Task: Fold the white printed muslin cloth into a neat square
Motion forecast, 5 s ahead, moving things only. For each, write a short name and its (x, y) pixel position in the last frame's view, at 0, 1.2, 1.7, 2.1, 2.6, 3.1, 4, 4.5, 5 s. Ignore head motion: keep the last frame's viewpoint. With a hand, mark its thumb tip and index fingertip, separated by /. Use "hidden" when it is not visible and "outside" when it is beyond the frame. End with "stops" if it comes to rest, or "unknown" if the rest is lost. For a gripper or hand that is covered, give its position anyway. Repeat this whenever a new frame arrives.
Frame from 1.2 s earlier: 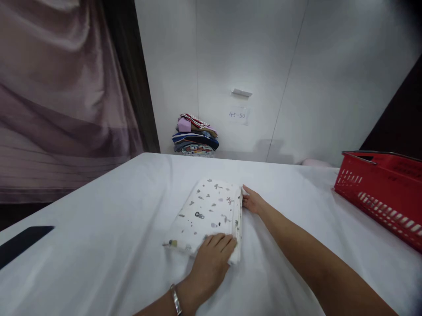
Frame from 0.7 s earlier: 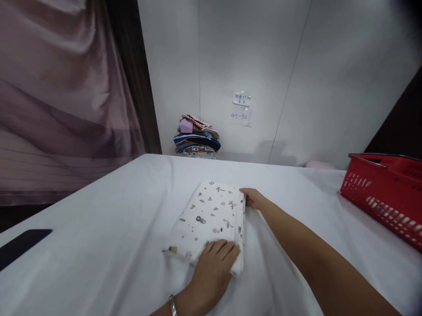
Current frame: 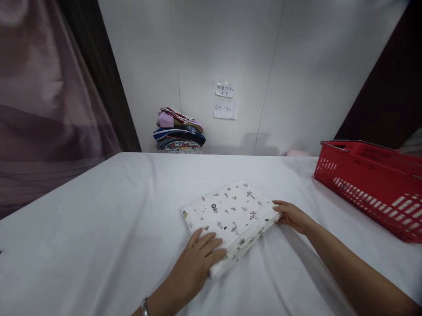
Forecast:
white printed muslin cloth: (231, 219) (231, 232) (230, 233) (231, 233) (234, 230) (235, 229) (239, 228) stops
left hand: (202, 260)/(227, 255) (208, 208)/(204, 201) (208, 208)/(205, 202) (209, 207)/(204, 199) (233, 230)/(225, 211) (235, 231)/(226, 211) (225, 284)/(233, 257) (215, 281)/(238, 258) (213, 278)/(241, 257)
right hand: (273, 210)/(270, 203) (243, 199)/(243, 187) (235, 205)/(235, 189) (234, 213)/(232, 197) (241, 206)/(241, 191) (248, 212)/(245, 198) (298, 248)/(285, 231) (289, 239)/(276, 229) (287, 239)/(275, 233)

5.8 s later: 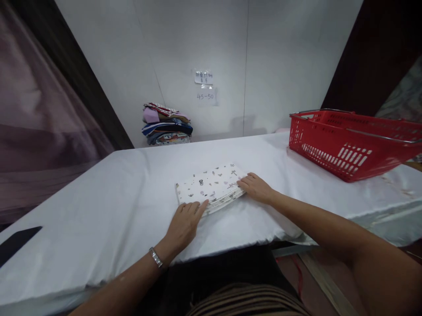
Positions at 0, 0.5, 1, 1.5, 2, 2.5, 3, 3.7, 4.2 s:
white printed muslin cloth: (210, 187) (208, 178) (212, 196) (216, 199) (215, 200) (214, 200) (215, 199) (210, 199) (209, 198)
left hand: (189, 217)/(209, 202) (181, 198)/(193, 181) (169, 168)/(169, 158) (184, 177)/(186, 175) (187, 177)/(185, 178) (185, 178)/(185, 180) (185, 179)/(184, 182) (185, 180)/(184, 182) (203, 186)/(200, 176)
right hand: (245, 186)/(237, 185) (246, 169)/(232, 165) (246, 153)/(231, 139) (230, 167)/(227, 163) (231, 169)/(232, 166) (231, 166)/(229, 164) (229, 163)/(229, 162) (206, 189)/(201, 177) (207, 187)/(203, 176)

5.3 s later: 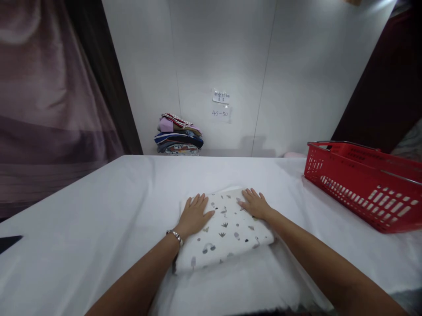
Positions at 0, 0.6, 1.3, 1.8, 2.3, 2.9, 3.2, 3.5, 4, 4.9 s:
white printed muslin cloth: (223, 226) (222, 228) (220, 228) (220, 228) (220, 227) (222, 233) (225, 232) (226, 231) (225, 231) (216, 210)
left hand: (213, 212)/(208, 199) (210, 212)/(204, 199) (194, 214)/(191, 204) (182, 279)/(197, 250) (174, 268)/(195, 241) (174, 262)/(197, 244) (177, 247)/(197, 232) (181, 239)/(198, 228) (183, 237)/(197, 227) (190, 201)/(191, 204)
right hand: (239, 204)/(242, 193) (232, 209)/(233, 196) (233, 229)/(230, 213) (273, 248)/(250, 234) (267, 237)/(251, 227) (273, 245)/(256, 232) (276, 244)/(260, 228) (270, 234)/(260, 214) (264, 229)/(254, 216) (243, 193)/(243, 198)

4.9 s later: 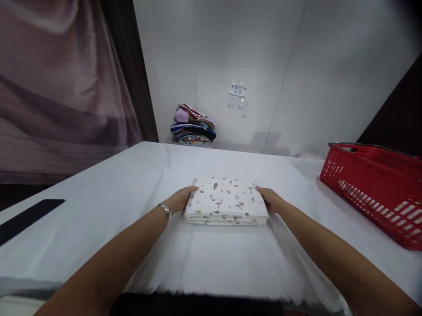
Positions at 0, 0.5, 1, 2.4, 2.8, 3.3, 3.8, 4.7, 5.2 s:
left hand: (202, 188)/(202, 190) (203, 192)/(198, 194) (202, 199)/(193, 188) (212, 215)/(214, 217) (212, 211)/(211, 217) (212, 217)/(213, 216) (212, 215)/(211, 218) (212, 216)/(211, 219) (212, 219)/(212, 219)
right hand: (254, 186)/(253, 192) (253, 191)/(258, 187) (255, 200)/(262, 192) (246, 217)/(241, 217) (247, 214)/(244, 218) (246, 218)/(242, 218) (246, 220)/(243, 220) (246, 221)/(243, 220) (246, 223)/(242, 220)

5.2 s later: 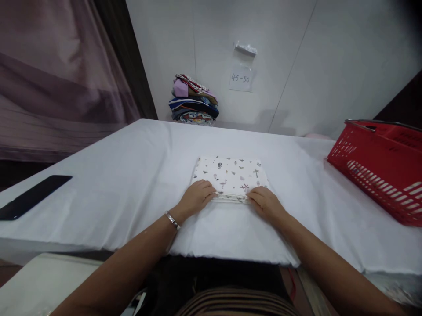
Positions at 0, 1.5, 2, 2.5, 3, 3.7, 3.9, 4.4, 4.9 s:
left hand: (217, 195)/(217, 195) (208, 197)/(209, 195) (197, 196)/(199, 195) (229, 200)/(230, 186) (230, 208)/(233, 191) (206, 196)/(208, 187) (216, 183)/(215, 174) stops
right hand: (250, 200)/(246, 197) (253, 202)/(246, 197) (253, 203)/(245, 198) (253, 204)/(244, 198) (254, 199)/(248, 186) (248, 204)/(246, 185) (248, 205)/(246, 185) (243, 170)/(248, 160) (244, 171)/(248, 162)

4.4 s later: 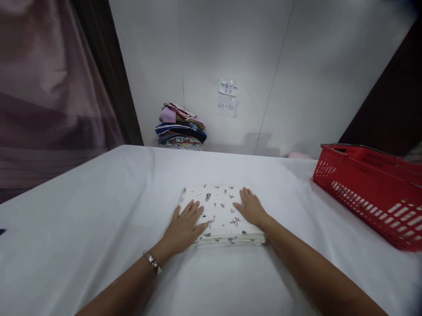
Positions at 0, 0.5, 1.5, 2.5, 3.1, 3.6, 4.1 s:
white printed muslin cloth: (219, 212) (219, 213) (219, 212) (213, 204) stops
left hand: (205, 224)/(205, 208) (205, 224)/(205, 209) (189, 210)/(180, 198) (242, 231)/(246, 213) (246, 223)/(248, 215) (245, 224)/(248, 215) (246, 226)/(245, 217)
right hand: (235, 202)/(240, 189) (236, 203)/(240, 191) (250, 214)/(252, 199) (254, 212)/(250, 200) (255, 219)/(247, 201) (254, 207)/(250, 199) (251, 215)/(246, 201)

